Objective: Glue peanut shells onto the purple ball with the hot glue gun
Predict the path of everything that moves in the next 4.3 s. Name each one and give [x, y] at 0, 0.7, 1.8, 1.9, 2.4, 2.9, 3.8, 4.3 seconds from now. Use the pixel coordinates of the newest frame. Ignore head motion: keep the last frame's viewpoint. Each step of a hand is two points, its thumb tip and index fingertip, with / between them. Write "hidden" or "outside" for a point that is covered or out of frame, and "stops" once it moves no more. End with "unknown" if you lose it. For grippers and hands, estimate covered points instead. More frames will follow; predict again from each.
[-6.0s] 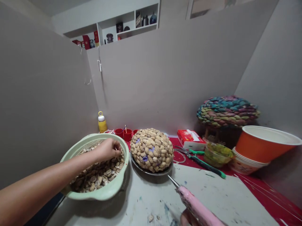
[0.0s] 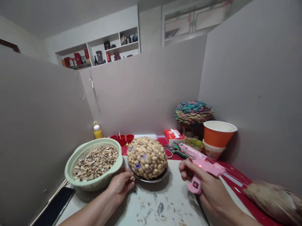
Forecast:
pink hot glue gun: [201, 164] [201, 184] [197, 184] [199, 179] [198, 195] [199, 209] [191, 211] [206, 178]
peanut shell: hidden [171, 199] outside [177, 222] [166, 202] [165, 206] [170, 217] hidden
right hand: [184, 160]/[184, 168] [183, 187]/[173, 183] [178, 183]/[190, 194] [180, 176]/[190, 188] [173, 189]/[182, 198] [184, 205]/[179, 205] [185, 207]/[177, 207] [183, 174]/[187, 178]

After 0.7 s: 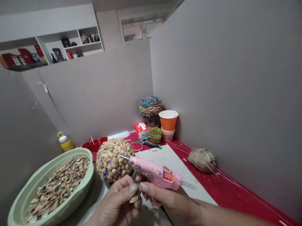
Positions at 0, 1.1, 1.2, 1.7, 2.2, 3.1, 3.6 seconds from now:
pink hot glue gun: [155, 173] [154, 173] [155, 168] [155, 184] [155, 198] [150, 202] [160, 165]
peanut shell: [134, 200] outside [137, 224] [131, 204] [131, 208] [136, 218] hidden
left hand: [137, 185]/[133, 192] [139, 207]/[138, 211] [138, 207]/[139, 209] [136, 188]/[135, 197] [141, 196]/[136, 199] [146, 204]/[144, 210] [148, 209]/[153, 214]
right hand: [141, 184]/[136, 181] [140, 179]/[150, 185] [141, 172]/[150, 179] [137, 186]/[145, 192] [142, 201]/[143, 200] [145, 202]/[141, 204] [145, 167]/[148, 169]

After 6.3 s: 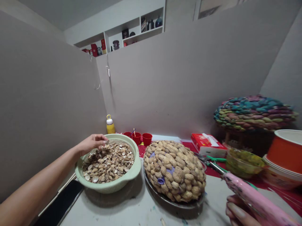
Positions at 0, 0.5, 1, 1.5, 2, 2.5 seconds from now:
peanut shell: [107, 143] [114, 148] [165, 175] hidden hidden hidden
left hand: [109, 143]/[108, 142] [113, 148]/[114, 144] [168, 179]/[164, 174] [176, 175]/[185, 174] [166, 174]/[177, 169] [167, 173]/[173, 167]

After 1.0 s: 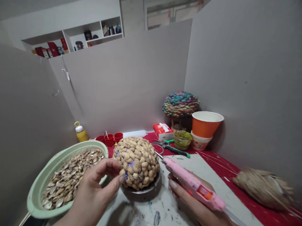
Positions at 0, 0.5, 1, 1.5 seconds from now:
pink hot glue gun: [193, 184] [190, 186] [186, 189] [186, 190]
left hand: [124, 176]/[122, 172] [132, 169]/[137, 167] [127, 171]/[133, 164] [127, 169]/[130, 163]
right hand: [172, 183]/[174, 178] [172, 184]/[170, 183] [170, 186]/[167, 185] [170, 187]/[171, 189]

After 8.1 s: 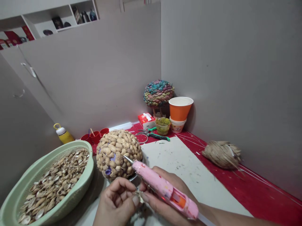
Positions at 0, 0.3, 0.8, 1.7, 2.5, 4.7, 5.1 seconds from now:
pink hot glue gun: [165, 188] [165, 186] [173, 172] [163, 188] [163, 190] [161, 197] [162, 182]
peanut shell: [140, 196] [141, 197] [148, 205] [139, 193] [142, 196] [137, 190] [124, 174]
left hand: [142, 196]/[133, 193] [142, 200]/[134, 193] [143, 211]/[149, 219] [142, 197]/[134, 192] [142, 198]/[137, 194] [136, 191]/[126, 190] [123, 174]/[117, 174]

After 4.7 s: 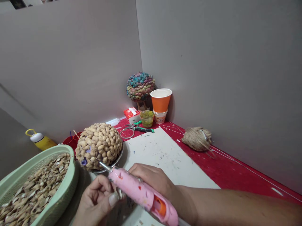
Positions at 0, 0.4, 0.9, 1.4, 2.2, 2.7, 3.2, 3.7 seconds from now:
pink hot glue gun: [143, 195] [142, 180] [140, 189] [140, 189] [143, 188] [140, 187] [142, 187] [142, 187]
peanut shell: [119, 193] [106, 177] [103, 177] [103, 178] [103, 178] [104, 177] [102, 176] [99, 174]
left hand: [117, 194]/[109, 194] [104, 179]/[99, 179] [101, 179]/[94, 174] [101, 180]/[95, 175] [102, 181]/[95, 176] [101, 180]/[94, 174] [100, 179]/[93, 174] [97, 178]/[89, 171]
right hand: [131, 191]/[133, 193] [129, 189]/[143, 189] [127, 197]/[143, 196] [126, 195]/[142, 195] [131, 187]/[144, 193] [131, 185]/[144, 193] [134, 187]/[144, 192] [135, 184]/[145, 190]

